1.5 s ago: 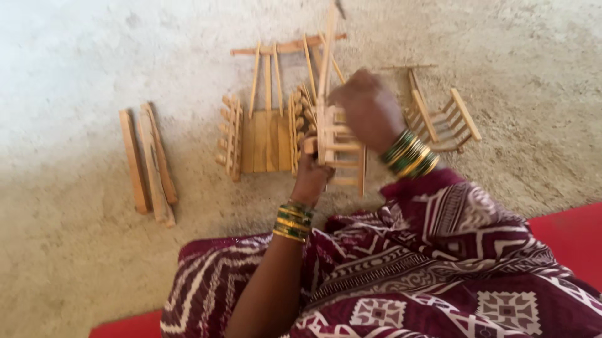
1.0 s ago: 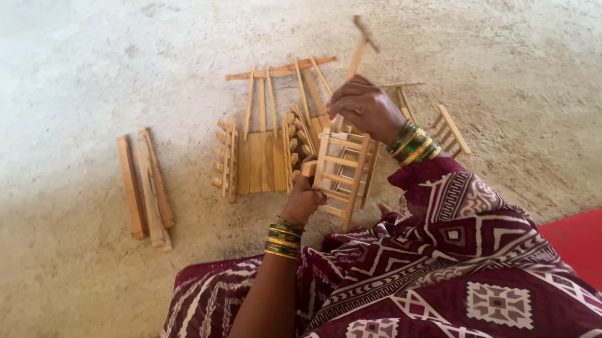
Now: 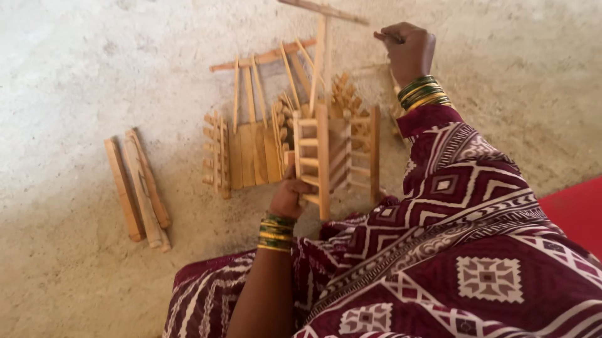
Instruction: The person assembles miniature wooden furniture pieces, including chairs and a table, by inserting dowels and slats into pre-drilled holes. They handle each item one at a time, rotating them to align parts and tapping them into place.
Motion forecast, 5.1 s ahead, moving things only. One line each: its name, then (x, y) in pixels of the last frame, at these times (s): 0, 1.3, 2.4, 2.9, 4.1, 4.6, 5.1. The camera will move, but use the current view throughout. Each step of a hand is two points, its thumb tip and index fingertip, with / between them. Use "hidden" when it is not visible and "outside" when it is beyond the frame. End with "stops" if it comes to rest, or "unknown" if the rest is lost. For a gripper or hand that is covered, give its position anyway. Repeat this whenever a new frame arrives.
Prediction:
small wooden toy cart with ladder sides: (329, 152) (294, 123) (500, 84) (482, 109) (472, 104) stops
small piece of reddish sandpaper: (381, 36) (383, 141) (534, 96) (511, 113) (324, 173) (338, 168) (333, 172)
left hand: (303, 194)/(315, 190) (292, 162)/(295, 151) (289, 165)/(289, 145) (278, 168)/(277, 152) (226, 177)/(203, 184) (222, 170)/(198, 187) (217, 160)/(222, 164)
right hand: (380, 35)/(377, 35) (368, 143)/(371, 140) (540, 95)/(533, 92) (511, 111)/(502, 106) (317, 178)/(311, 173) (334, 174)/(332, 170) (328, 180)/(328, 177)

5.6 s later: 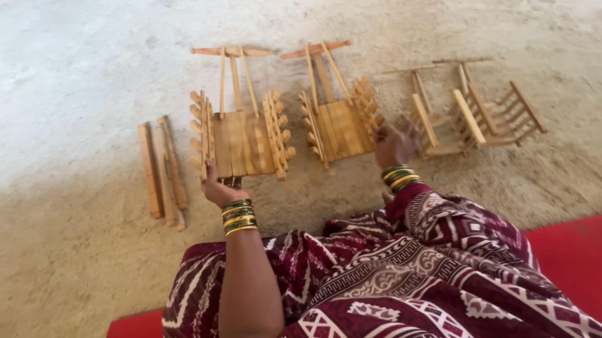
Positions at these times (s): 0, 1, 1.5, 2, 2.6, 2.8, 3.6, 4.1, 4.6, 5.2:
large wooden toy cart with plank bed: (242, 143) (319, 142) (332, 135) (327, 142) (327, 131) (326, 127) (329, 129) (334, 131) stops
small piece of reddish sandpaper: (382, 134) hidden hidden hidden (330, 136) (321, 150) (321, 126) (327, 102) (319, 104) (324, 111)
left hand: (206, 160)/(208, 161) (284, 172)/(273, 165) (262, 157)/(282, 153) (291, 158)/(299, 154) (313, 152)/(298, 149) (309, 148)/(294, 146) (311, 149)/(297, 146) (315, 153)/(301, 149) stops
right hand: (376, 135)/(378, 132) (373, 127)/(358, 120) (379, 125)/(375, 113) (383, 121)/(375, 109) (340, 136)/(334, 124) (339, 162)/(328, 135) (328, 153)/(323, 124) (330, 135)/(326, 106) (323, 136)/(321, 105) (325, 141)/(320, 112)

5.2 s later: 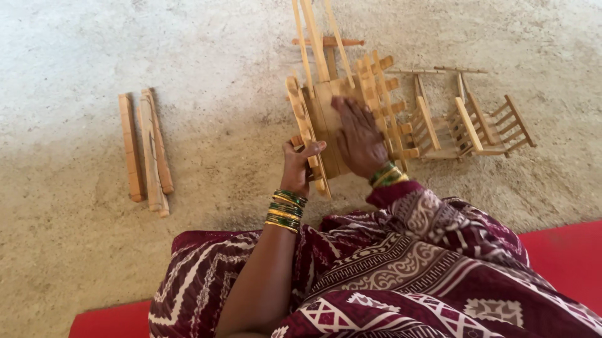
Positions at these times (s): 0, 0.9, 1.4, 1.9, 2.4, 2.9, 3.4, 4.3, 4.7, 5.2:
small piece of reddish sandpaper: (338, 101) (324, 109) (331, 101) (344, 88) (332, 112) (321, 144) (316, 119) (330, 102) (313, 114) (331, 113)
right hand: (334, 133)/(334, 103) (329, 131)/(325, 104) (331, 130)/(328, 102) (334, 121)/(342, 89) (334, 147)/(330, 116) (335, 173)/(326, 143) (318, 143)/(314, 116) (327, 136)/(332, 105) (327, 130)/(321, 107) (327, 149)/(326, 118)

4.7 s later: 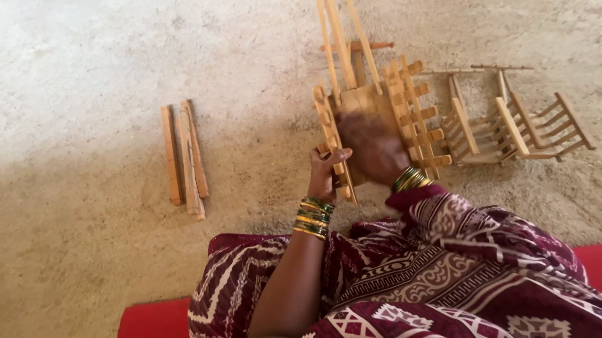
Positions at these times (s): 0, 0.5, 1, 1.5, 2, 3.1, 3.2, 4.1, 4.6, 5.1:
large wooden toy cart with plank bed: (372, 131) (375, 133) (365, 123) (364, 126) (372, 133) (355, 122) (353, 123) (361, 125) (374, 130) (367, 130)
small piece of reddish sandpaper: (342, 120) (361, 118) (348, 143) (350, 156) (350, 129) (355, 159) (359, 161) (383, 149) (347, 125) (384, 95)
left hand: (347, 151)/(330, 146) (348, 153)/(330, 147) (340, 148)/(325, 144) (343, 147)/(331, 143) (346, 153)/(330, 146) (331, 151)/(314, 142) (330, 150)/(315, 142) (336, 143)/(328, 141) (346, 152)/(331, 145) (342, 152)/(329, 145)
right hand: (357, 136)/(350, 112) (356, 155)/(355, 124) (353, 170)/(354, 140) (351, 179)/(345, 160) (350, 165)/(345, 143) (363, 171)/(355, 156) (368, 178)/(365, 153) (380, 163)/(368, 151) (358, 140)/(342, 125) (386, 107)/(381, 100)

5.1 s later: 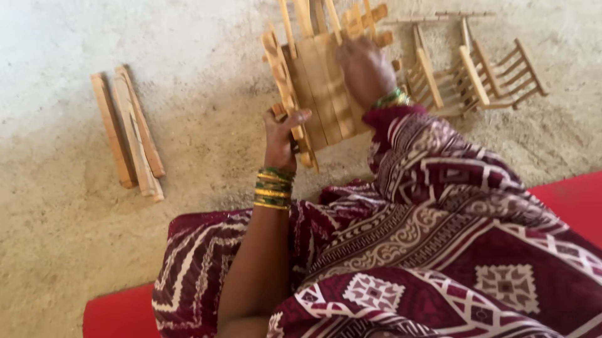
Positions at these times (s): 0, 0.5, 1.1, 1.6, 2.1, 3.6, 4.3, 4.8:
large wooden toy cart with plank bed: (327, 87) (320, 82) (326, 83) (334, 89) (330, 94) (349, 109) (336, 94) (317, 78)
small piece of reddish sandpaper: (344, 47) (350, 102) (315, 114) (312, 135) (299, 107) (341, 54) (316, 106) (311, 144)
left hand: (302, 114)/(289, 107) (295, 107)/(284, 102) (300, 108)/(284, 104) (300, 117)/(289, 109) (296, 115)/(291, 103) (321, 124)/(305, 106) (311, 115)/(292, 105) (287, 106)/(276, 101)
right hand: (348, 60)/(342, 53) (347, 111)/(342, 114) (322, 121)/(320, 127) (322, 121)/(316, 131) (305, 105)/(298, 106) (337, 70)/(336, 71) (317, 119)/(316, 112) (327, 141)/(317, 137)

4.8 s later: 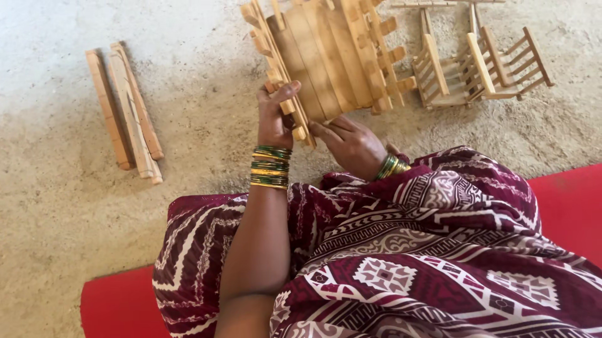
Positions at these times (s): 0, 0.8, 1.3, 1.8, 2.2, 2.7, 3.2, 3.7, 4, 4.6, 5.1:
large wooden toy cart with plank bed: (323, 58) (329, 58) (316, 61) (328, 66) (324, 67) (328, 69) (330, 67) (327, 69) (323, 66) (318, 61) (317, 59)
small piece of reddish sandpaper: (315, 127) (359, 53) (377, 55) (372, 131) (371, 106) (371, 102) (377, 108) (335, 137) (329, 149) (398, 84) (393, 89)
left hand: (292, 86)/(279, 82) (307, 86)/(283, 76) (294, 91)/(273, 83) (302, 91)/(282, 85) (286, 81)/(283, 78) (290, 77)/(291, 82) (290, 72)/(291, 76) (287, 76)/(293, 80) (280, 73)/(285, 75) (277, 75)/(285, 76) (276, 75)/(281, 73)
right hand: (332, 124)/(322, 120) (360, 54)/(361, 48) (382, 67)/(380, 50) (379, 128)/(378, 123) (364, 105)/(365, 96) (369, 109)/(377, 110) (382, 100)/(386, 102) (332, 143)/(334, 140) (333, 154)/(341, 151) (394, 88)/(398, 92) (396, 89)/(404, 91)

